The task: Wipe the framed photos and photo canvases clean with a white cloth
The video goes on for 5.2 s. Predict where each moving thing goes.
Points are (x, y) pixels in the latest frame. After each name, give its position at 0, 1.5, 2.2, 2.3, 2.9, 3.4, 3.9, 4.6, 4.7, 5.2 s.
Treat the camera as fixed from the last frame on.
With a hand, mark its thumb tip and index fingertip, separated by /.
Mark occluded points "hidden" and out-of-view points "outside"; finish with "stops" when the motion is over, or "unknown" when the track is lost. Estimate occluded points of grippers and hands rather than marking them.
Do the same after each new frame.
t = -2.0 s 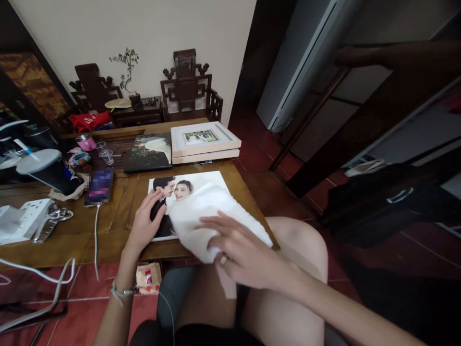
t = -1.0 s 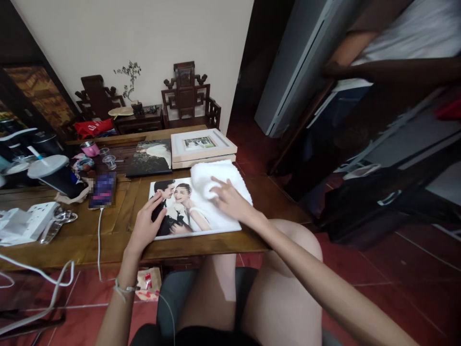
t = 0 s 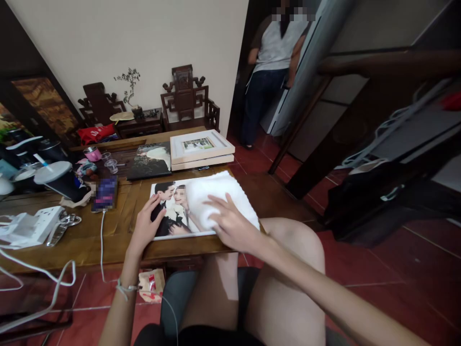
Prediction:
white cloth: (220, 200) (208, 187) (191, 191) (190, 183) (195, 217) (174, 205) (224, 200) (184, 182) (202, 183) (224, 241)
left hand: (165, 209)/(164, 197) (165, 209)/(165, 197) (163, 209)/(164, 197) (162, 209)/(164, 197) (162, 209)/(165, 197) (141, 203)/(146, 189) (164, 209)/(166, 199) stops
right hand: (215, 225)/(207, 228) (197, 196)/(191, 194) (184, 206)/(178, 206) (181, 199)/(175, 197) (194, 243)/(187, 246) (167, 233)/(161, 229) (220, 222)/(212, 225) (178, 188)/(171, 189) (193, 185)/(186, 186) (225, 280)/(215, 283)

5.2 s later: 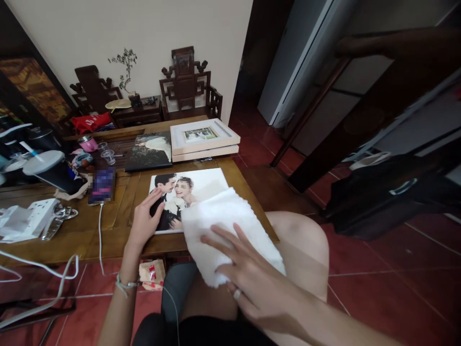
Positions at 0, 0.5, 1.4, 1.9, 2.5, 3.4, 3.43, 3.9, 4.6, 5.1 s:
white cloth: (229, 236) (211, 174) (202, 174) (207, 204) (198, 209) (195, 212) (200, 212) (186, 176) (218, 172) (220, 189)
left hand: (164, 202)/(166, 192) (165, 202)/(166, 191) (164, 201)/(165, 192) (165, 202)/(166, 191) (163, 201)/(167, 190) (154, 199)/(157, 185) (158, 200)/(160, 186) (165, 203)/(167, 192) stops
right hand: (230, 276)/(219, 279) (204, 181)/(197, 181) (190, 184)/(183, 182) (204, 229)/(194, 229) (191, 238)/(182, 237) (191, 241)/(181, 244) (197, 240)/(187, 243) (178, 182)/(172, 187) (215, 180)/(208, 184) (216, 202)/(208, 205)

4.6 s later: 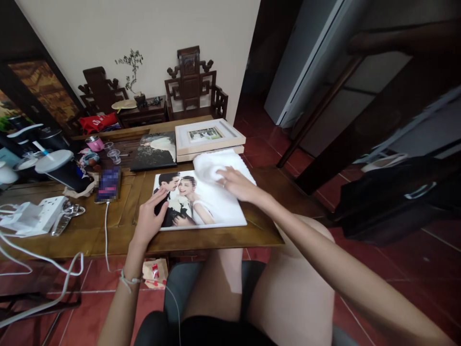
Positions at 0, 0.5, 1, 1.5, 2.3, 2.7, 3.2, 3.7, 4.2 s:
white cloth: (223, 173) (225, 189) (222, 184) (227, 191) (219, 213) (204, 172) (207, 210) (192, 174) (217, 210)
right hand: (220, 181)/(213, 185) (221, 203)/(213, 205) (212, 197)/(205, 197) (220, 208)/(212, 209) (215, 243)/(203, 244) (192, 183)/(186, 182) (200, 242)/(190, 242) (179, 188)/(174, 185) (218, 234)/(210, 238)

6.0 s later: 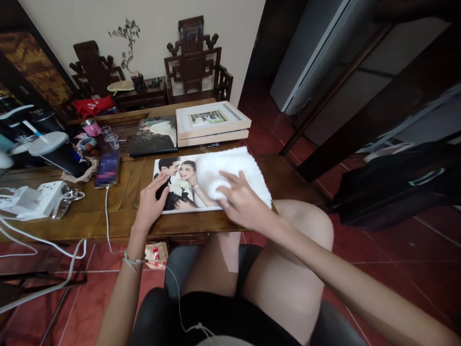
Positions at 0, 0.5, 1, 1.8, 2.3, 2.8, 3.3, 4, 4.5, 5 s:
white cloth: (232, 178) (217, 160) (232, 188) (223, 168) (225, 178) (222, 176) (207, 170) (217, 200) (193, 157) (232, 191)
right hand: (221, 199)/(213, 198) (209, 166)/(204, 169) (227, 213)/(218, 214) (214, 181)/(207, 181) (221, 196)/(213, 198) (211, 199)/(203, 198) (200, 182)/(191, 184) (215, 224)/(210, 230) (179, 171)/(173, 167) (237, 214)/(234, 224)

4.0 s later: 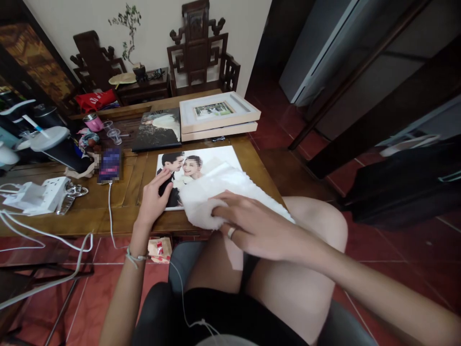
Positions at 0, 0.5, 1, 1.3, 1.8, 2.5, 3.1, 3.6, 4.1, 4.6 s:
white cloth: (223, 197) (198, 151) (240, 188) (209, 168) (241, 187) (190, 152) (243, 187) (224, 151) (241, 197) (218, 149)
left hand: (173, 183)/(175, 173) (172, 182)/(175, 173) (171, 182)/(176, 173) (166, 178)/(167, 165) (174, 182)/(175, 170) (177, 185)/(177, 174) stops
right hand: (222, 222)/(216, 228) (183, 166)/(177, 162) (245, 212)/(242, 223) (192, 188)/(185, 188) (232, 215)/(227, 222) (182, 160)/(176, 166) (238, 213)/(235, 219) (223, 156)/(224, 160) (247, 228)/(244, 236) (217, 158)/(219, 162)

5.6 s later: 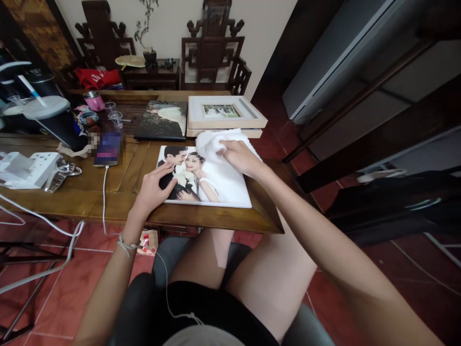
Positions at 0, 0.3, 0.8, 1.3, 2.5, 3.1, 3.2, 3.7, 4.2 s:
white cloth: (225, 150) (228, 157) (226, 182) (210, 168) (221, 205) (188, 177) (192, 189) (221, 162) (195, 151)
left hand: (177, 179)/(178, 170) (177, 179)/(178, 170) (176, 178)/(177, 166) (171, 176)/(174, 163) (166, 176)/(174, 164) (149, 165)/(159, 152) (151, 165)/(161, 153) (171, 176)/(176, 168) (170, 177)/(176, 169)
right hand: (222, 154)/(223, 157) (222, 165)/(221, 169) (223, 201)/(221, 209) (196, 187)/(189, 184) (225, 235)/(221, 244) (181, 201)/(172, 202) (187, 217)/(179, 222) (211, 170)/(208, 175) (193, 155)/(187, 160)

